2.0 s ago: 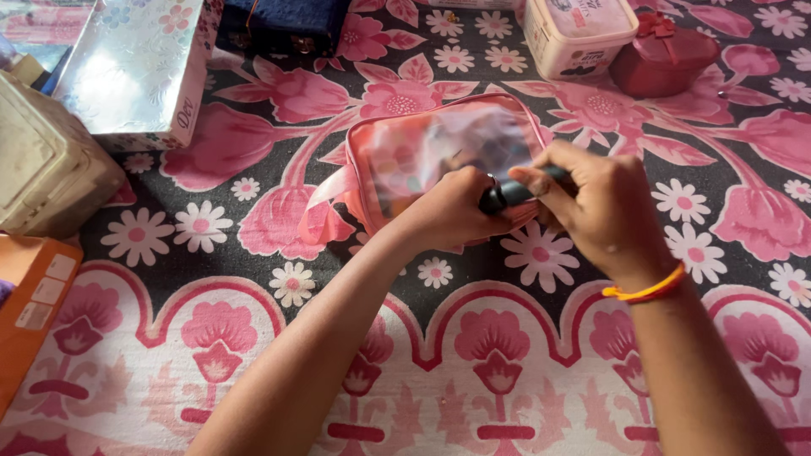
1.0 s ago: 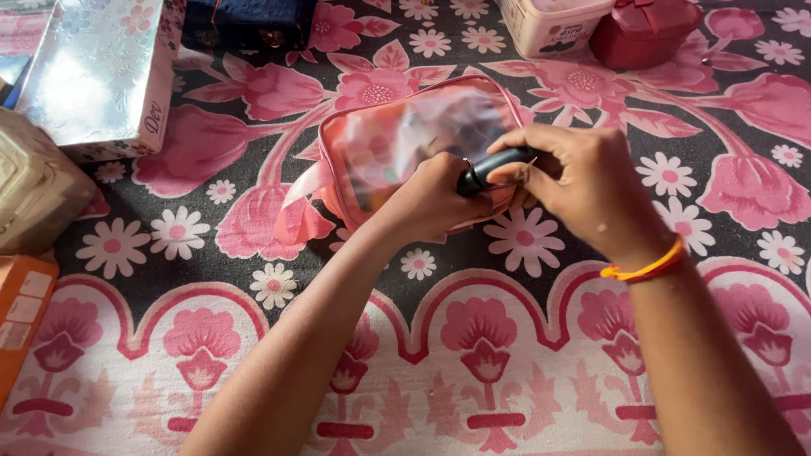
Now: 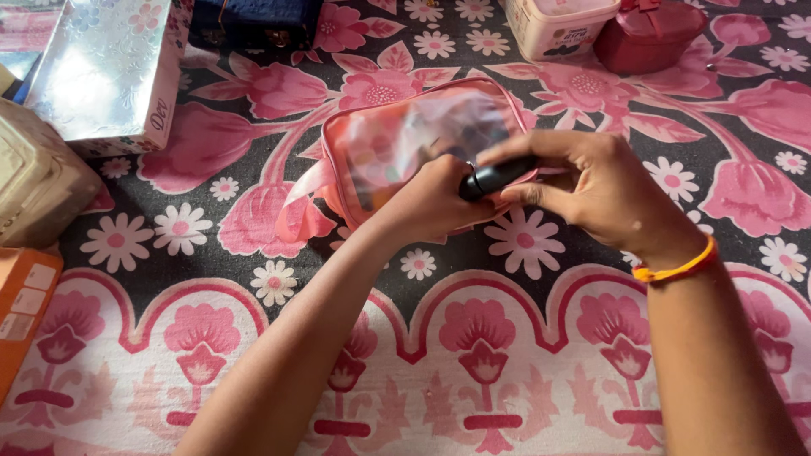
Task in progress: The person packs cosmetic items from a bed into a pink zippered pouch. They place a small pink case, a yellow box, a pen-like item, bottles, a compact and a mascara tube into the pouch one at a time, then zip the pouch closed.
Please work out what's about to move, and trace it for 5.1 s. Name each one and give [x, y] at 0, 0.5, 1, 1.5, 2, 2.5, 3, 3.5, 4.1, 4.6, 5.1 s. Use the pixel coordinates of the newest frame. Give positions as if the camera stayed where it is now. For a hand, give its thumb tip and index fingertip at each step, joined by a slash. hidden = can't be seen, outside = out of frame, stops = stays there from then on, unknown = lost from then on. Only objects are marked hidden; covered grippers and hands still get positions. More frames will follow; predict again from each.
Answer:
pink zippered pouch: [424, 149] [424, 149] [424, 149] [424, 149] [444, 155] [436, 154] [430, 161] [438, 162] [459, 155] [451, 153] [443, 159]
black mascara tube: [489, 177] [480, 184] [460, 178] [470, 190] [472, 126] [554, 74] [449, 148] [451, 159] hidden hidden hidden
left hand: [498, 211]/[478, 210] [493, 212]/[473, 213] [474, 214]/[468, 200] [458, 209]/[441, 195] [432, 186]/[436, 99] [371, 116]/[383, 96] [392, 115]/[397, 111] [413, 133]/[417, 130] [429, 153]/[414, 161] [437, 234]/[452, 148] [414, 273]/[445, 146]
right hand: [516, 193]/[493, 165] [499, 204]/[485, 174] [494, 188]/[481, 153] [483, 203]/[497, 194] [494, 166]/[508, 165] [581, 100]/[598, 59] [466, 173]/[459, 137] [460, 180]/[466, 147] [413, 227]/[397, 196] [461, 247]/[455, 245] [649, 134]/[652, 117]

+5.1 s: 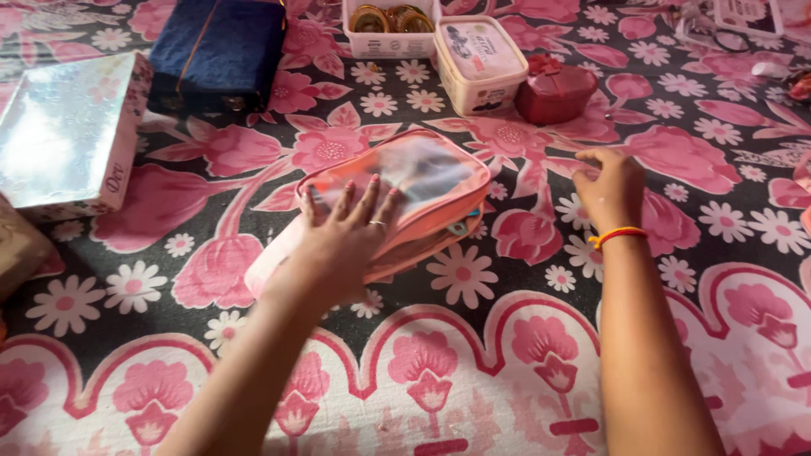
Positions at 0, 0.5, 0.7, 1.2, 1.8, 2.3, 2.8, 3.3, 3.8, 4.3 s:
pink zippered pouch: [395, 200] [390, 174] [395, 169] [428, 219] [412, 234] [410, 234] [423, 236] [419, 239] [438, 249] [449, 221]
left hand: [373, 311]/[396, 188] [331, 201]/[363, 167] [332, 193]/[349, 133] [334, 172]/[356, 146] [338, 214]/[340, 191] [322, 195]/[338, 185] [333, 224]/[352, 175] [327, 239]/[348, 178] [340, 273]/[322, 228] [326, 272]/[352, 211]
right hand: [579, 169]/[580, 154] [486, 219]/[478, 185] [458, 198]/[468, 166] [532, 156]/[531, 153] [587, 149]/[600, 108] [598, 150]/[599, 157] [582, 72]/[593, 55] [500, 129]/[492, 116] [448, 234]/[445, 197] [484, 203]/[486, 170]

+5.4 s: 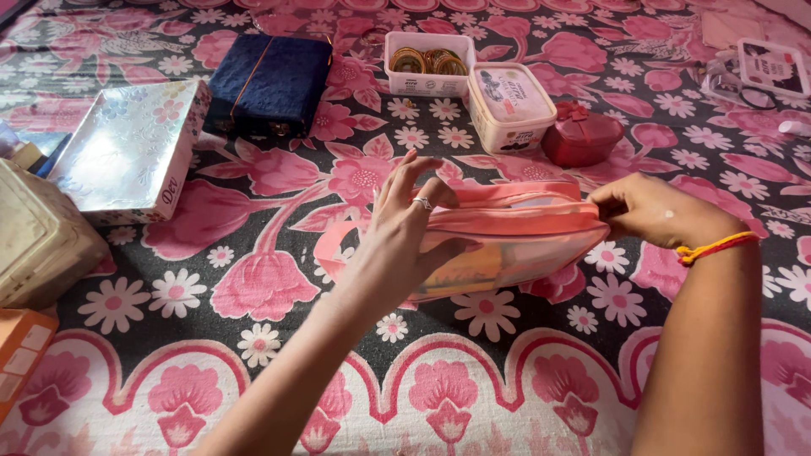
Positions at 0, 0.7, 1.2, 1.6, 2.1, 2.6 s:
pink zippered pouch: [494, 241] [443, 235] [427, 232] [436, 230] [442, 238] [440, 240]
left hand: [475, 244]/[453, 197] [414, 229]/[416, 165] [469, 236]/[482, 188] [451, 242]/[448, 200] [453, 250]/[451, 214] [425, 239]/[425, 210]
right hand: [596, 236]/[576, 230] [548, 231]/[563, 247] [548, 215]/[562, 237] [554, 191]/[554, 185] [512, 250]/[474, 227] [526, 208]/[518, 190]

